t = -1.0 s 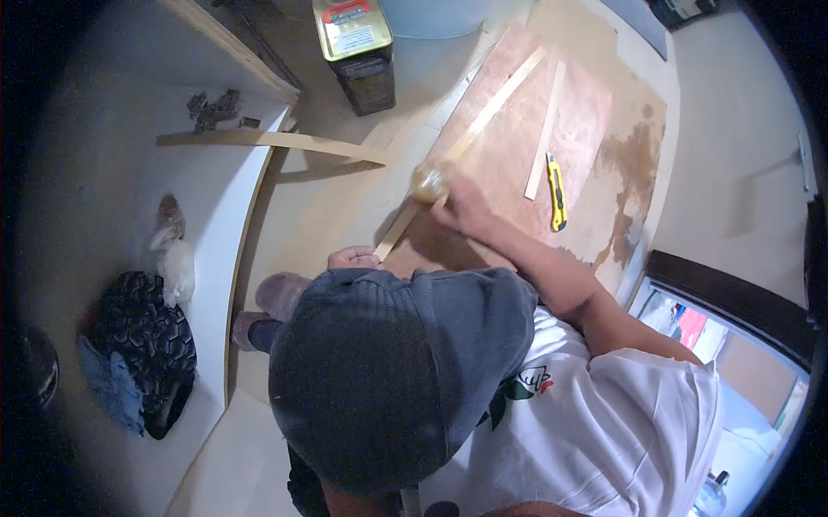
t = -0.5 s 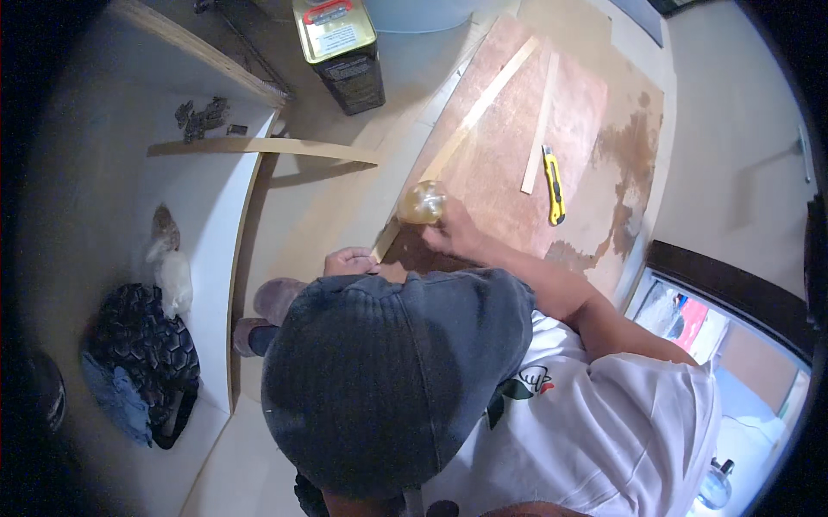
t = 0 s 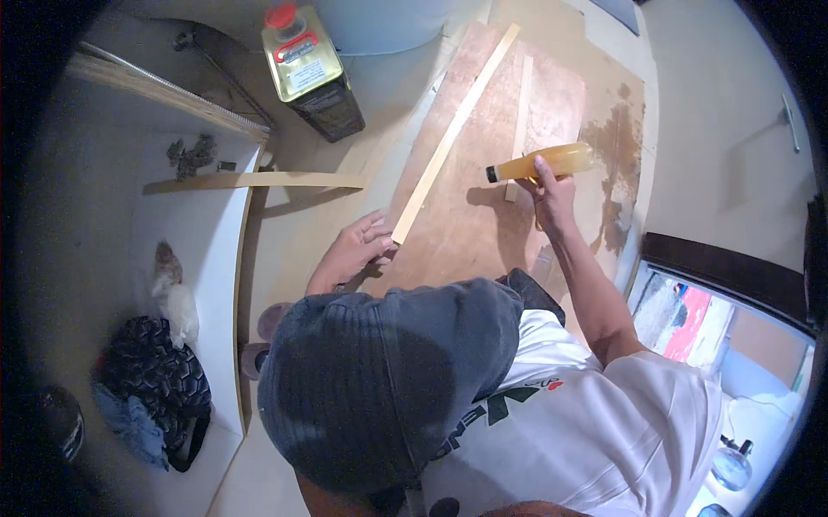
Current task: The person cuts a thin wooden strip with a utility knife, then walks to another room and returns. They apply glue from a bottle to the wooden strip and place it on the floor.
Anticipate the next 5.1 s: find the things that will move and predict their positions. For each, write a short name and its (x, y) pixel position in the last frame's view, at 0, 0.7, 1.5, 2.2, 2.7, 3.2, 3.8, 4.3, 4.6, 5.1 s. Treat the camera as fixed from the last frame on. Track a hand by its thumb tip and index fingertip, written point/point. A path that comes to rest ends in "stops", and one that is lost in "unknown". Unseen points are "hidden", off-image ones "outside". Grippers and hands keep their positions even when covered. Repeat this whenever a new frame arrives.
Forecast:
plastic bottle of amber glue: (543, 163) (421, 204) (413, 199) (421, 189) (486, 145) (405, 213) (429, 168) (412, 197) (396, 222) (468, 156)
left hand: (388, 241)/(384, 219) (264, 346)/(254, 328) (278, 410)/(274, 401) (274, 416)/(270, 408) (276, 420)/(273, 414) (279, 425)/(272, 416) (276, 424)/(268, 415) (277, 425)/(268, 416) (274, 421)/(265, 413) (269, 423)/(260, 413)
right hand: (540, 157)/(538, 156) (428, 221)/(415, 195) (420, 220)/(410, 193) (427, 207)/(420, 179) (470, 150)/(480, 139) (415, 227)/(404, 199) (425, 189)/(424, 161) (413, 220)/(404, 194) (407, 243)/(393, 218) (452, 168)/(457, 154)

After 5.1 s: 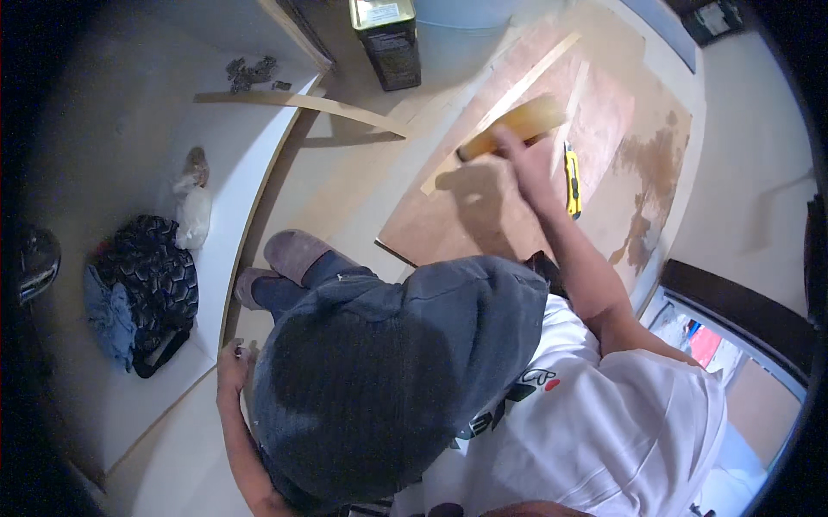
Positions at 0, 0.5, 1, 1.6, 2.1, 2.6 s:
plastic bottle of amber glue: (514, 127) (542, 135) (460, 145) (271, 85) (120, 405) outside
left hand: (248, 353)/(242, 342) (234, 350)/(228, 337) (227, 342)/(213, 328) (180, 406)/(167, 391) (167, 482)/(146, 482) (211, 480)/(173, 494)
right hand: (497, 133)/(504, 124) (542, 125)/(537, 127) (446, 156)/(458, 142) (283, 66)/(271, 49) (157, 426)/(141, 422) (191, 498)/outside

